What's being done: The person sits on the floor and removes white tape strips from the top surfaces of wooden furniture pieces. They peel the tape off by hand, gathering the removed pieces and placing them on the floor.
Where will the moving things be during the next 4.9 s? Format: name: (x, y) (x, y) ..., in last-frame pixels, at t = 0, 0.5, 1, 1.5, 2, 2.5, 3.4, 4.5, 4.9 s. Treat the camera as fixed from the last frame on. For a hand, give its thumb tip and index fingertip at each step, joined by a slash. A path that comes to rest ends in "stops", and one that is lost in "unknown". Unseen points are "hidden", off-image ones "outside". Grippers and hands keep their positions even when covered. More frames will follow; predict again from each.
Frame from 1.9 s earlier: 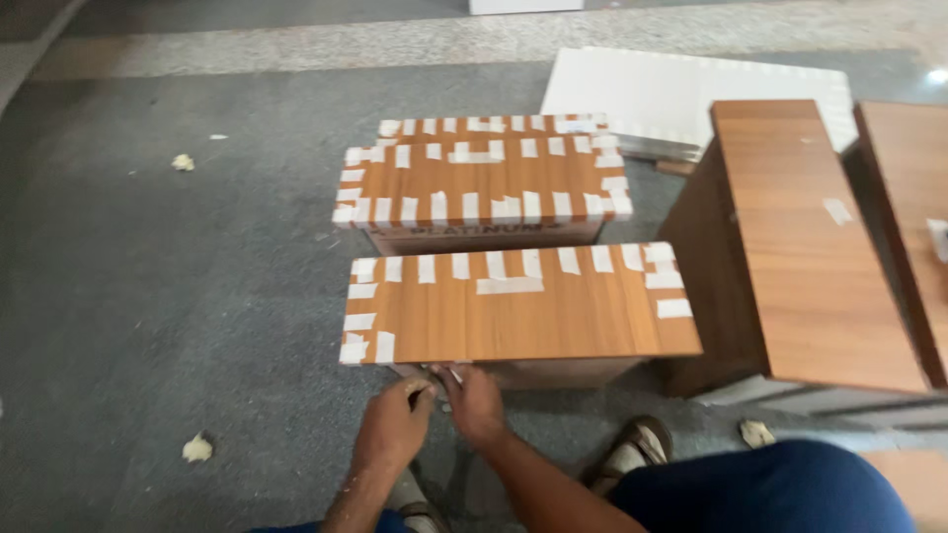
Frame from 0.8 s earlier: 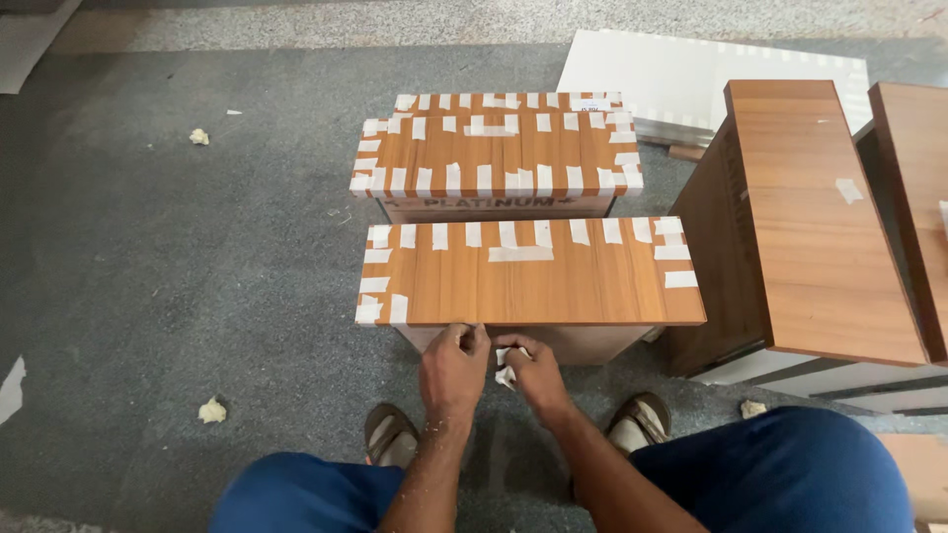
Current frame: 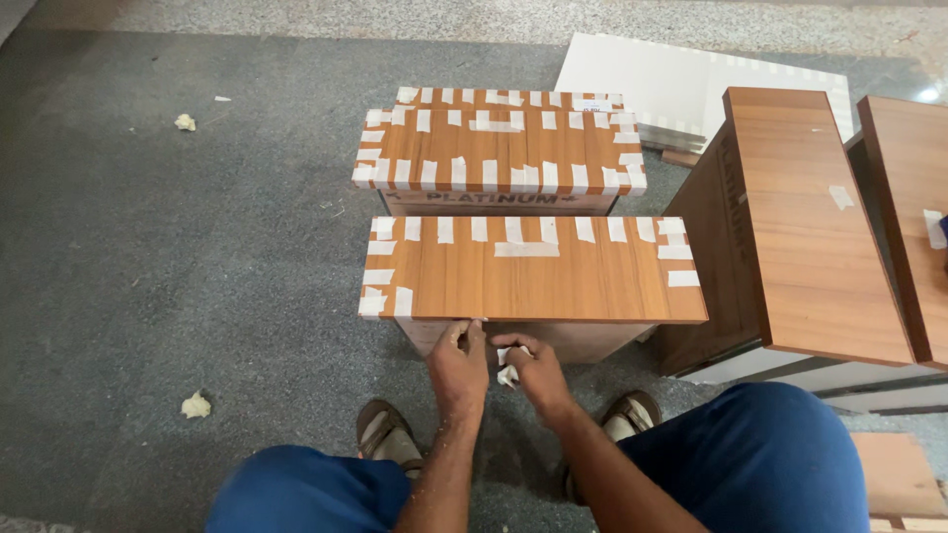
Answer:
crumpled wad of white tape: (508, 372) (510, 378) (519, 352) (495, 351) (493, 343) (489, 347) (460, 357) (430, 321) (448, 371)
left hand: (477, 323)/(476, 324) (479, 322)/(476, 325) (473, 338)/(475, 340) (472, 330)/(476, 334) (479, 332)/(485, 335) (391, 294)/(395, 281) (414, 294)/(406, 292) (381, 299)/(388, 283) (381, 303)/(385, 293)
right hand: (508, 355)/(494, 345) (509, 361)/(493, 351) (523, 335)/(504, 329) (486, 328)/(479, 330) (483, 320)/(478, 322) (483, 319)/(492, 312) (448, 337)/(443, 345) (430, 310)/(439, 312) (442, 359)/(438, 358)

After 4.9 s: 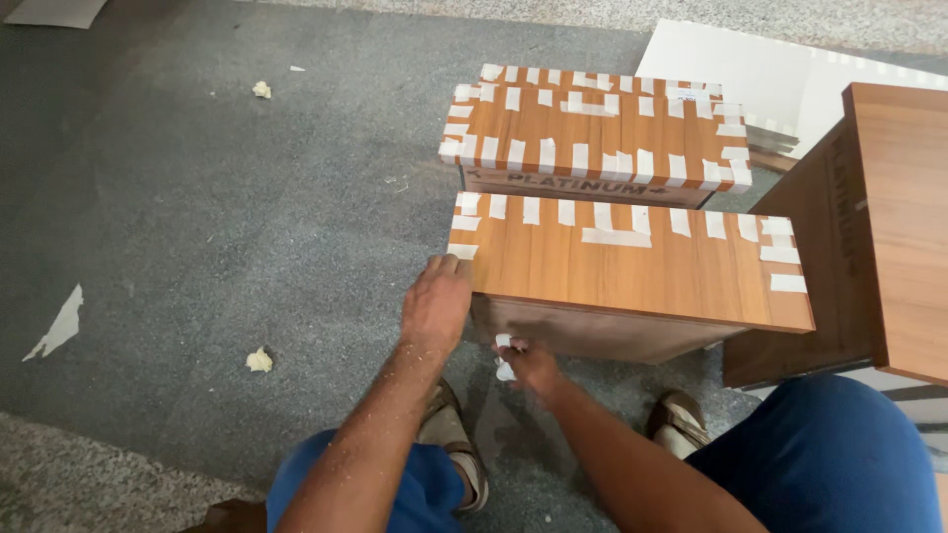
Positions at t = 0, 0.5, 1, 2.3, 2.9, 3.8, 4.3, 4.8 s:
crumpled wad of white tape: (505, 363) (495, 351) (468, 330) (482, 337) (488, 340) (495, 346) (507, 365) (644, 373)
left hand: (457, 286)/(461, 278) (456, 283)/(455, 271) (439, 287)/(450, 298) (452, 275)/(451, 268) (448, 310)/(448, 304) (435, 328)/(428, 321) (437, 267)/(435, 267) (548, 257)/(542, 250)
right hand: (501, 350)/(496, 348) (490, 330)/(481, 320) (462, 308)/(455, 308) (477, 297)/(472, 319) (483, 296)/(472, 301) (481, 312)/(480, 310) (501, 313)/(499, 344) (630, 336)/(616, 332)

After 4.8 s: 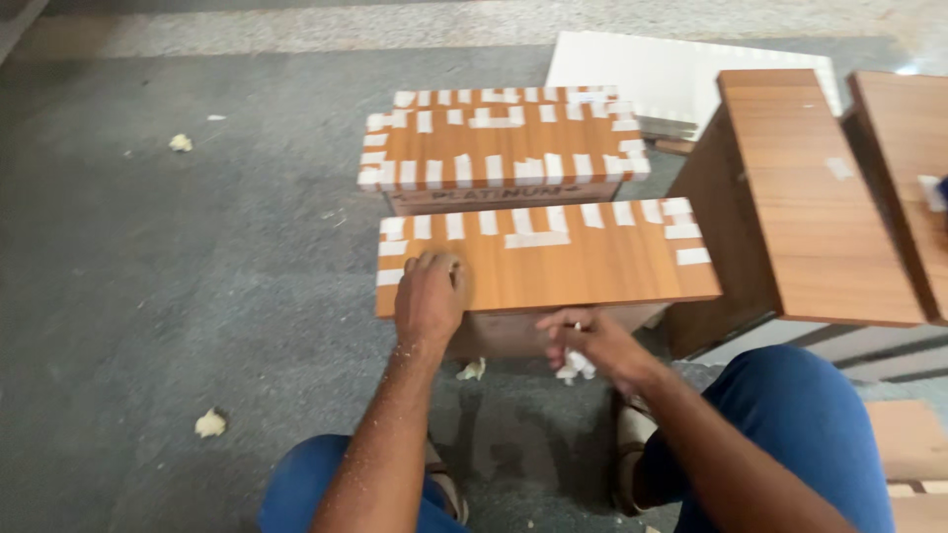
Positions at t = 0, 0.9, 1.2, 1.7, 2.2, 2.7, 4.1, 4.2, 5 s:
wooden drawer with taped front: (544, 261) (523, 282) (518, 285) (521, 290) (517, 289) (514, 298) (515, 301) (512, 301) (502, 300)
crumpled wad of white tape: (575, 366) (681, 282) (728, 287) (708, 281) (697, 283) (692, 360) (696, 317) (690, 316) (669, 328)
left hand: (465, 271)/(458, 265) (511, 314)/(538, 274) (491, 336)/(528, 283) (516, 350)/(528, 285) (551, 355)/(528, 284) (604, 323)/(600, 296) (695, 260)/(687, 259) (681, 266)/(679, 264) (627, 271)/(628, 269)
right hand: (555, 332)/(544, 331) (675, 289)/(674, 279) (671, 313)/(671, 303) (670, 317)/(667, 308) (672, 319)/(662, 301) (672, 325)/(680, 332) (703, 274)/(685, 263) (688, 277)/(670, 279) (673, 302)/(653, 278)

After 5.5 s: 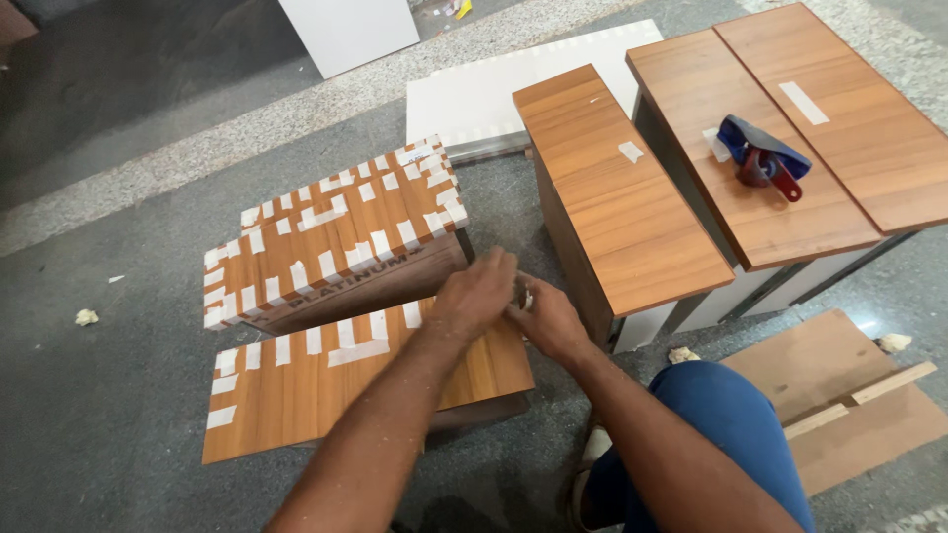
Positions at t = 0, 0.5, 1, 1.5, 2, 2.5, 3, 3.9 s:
crumpled wad of white tape: (526, 301) (524, 322) (528, 337) (549, 346) (542, 329) (543, 324) (545, 327) (548, 331)
left hand: (507, 292)/(506, 273) (464, 298)/(463, 294) (461, 306)/(462, 300) (468, 311)/(469, 303) (476, 312)/(476, 305) stops
right hand: (508, 304)/(514, 281) (520, 292)/(514, 297) (510, 310)/(504, 312) (552, 311)/(542, 315) (517, 307)/(513, 295) (521, 297)/(516, 278) (521, 292)/(512, 278) (541, 308)/(536, 310)

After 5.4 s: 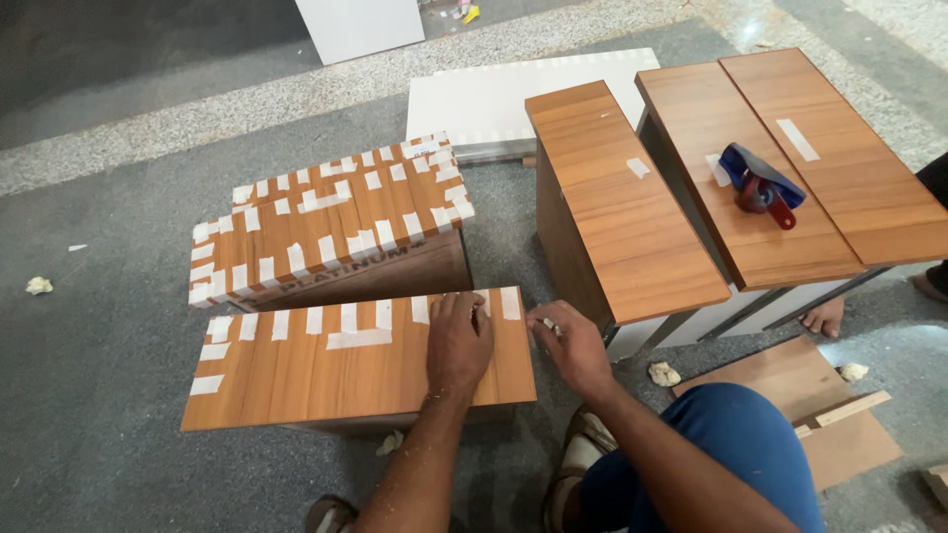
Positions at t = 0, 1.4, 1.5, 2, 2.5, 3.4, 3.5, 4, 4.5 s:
crumpled wad of white tape: (550, 326) (555, 360) (553, 359) hidden hidden (531, 289) (531, 288) (528, 303) (526, 316)
left hand: (482, 312)/(480, 304) (483, 309)/(481, 301) (482, 309)/(480, 302) (506, 320)/(499, 312) (511, 319)/(509, 304) (503, 289)/(495, 279) (500, 287)/(491, 275) (472, 284)/(473, 283) (475, 322)/(472, 312)
right hand: (533, 326)/(532, 319) (534, 328)/(527, 335) (533, 328)/(528, 337) (517, 313)/(511, 314) (526, 303)/(519, 299) (508, 295)/(506, 264) (508, 299)/(504, 263) (504, 279)/(509, 288) (506, 291)/(499, 301)

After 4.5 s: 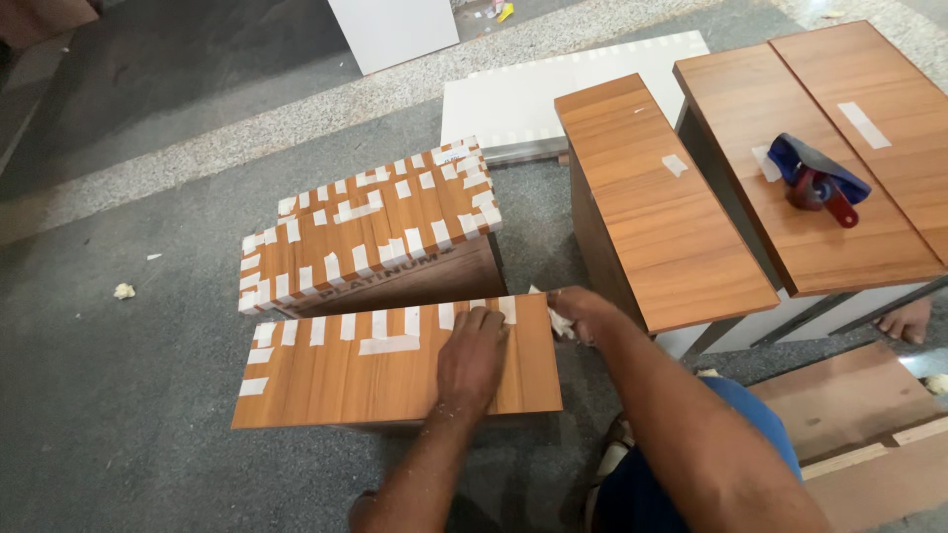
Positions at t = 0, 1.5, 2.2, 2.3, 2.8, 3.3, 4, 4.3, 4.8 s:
crumpled wad of white tape: (560, 323) hidden hidden hidden (584, 321) (585, 320) (585, 318) (583, 348) (583, 349)
left hand: (504, 332)/(501, 322) (498, 277)/(494, 281) (491, 325)/(485, 312) (489, 325)/(483, 311) (498, 325)/(493, 308) (495, 324)/(488, 307) (469, 306)/(459, 289) (456, 307)/(454, 300) (473, 321)/(469, 313)
right hand: (538, 297)/(532, 307) (511, 291)/(512, 280) (521, 295)/(536, 293) (523, 293)/(538, 291) (548, 304)/(550, 317) (546, 312)/(541, 323) (581, 329)/(571, 330) (577, 317)/(557, 317) (556, 320)/(550, 321)

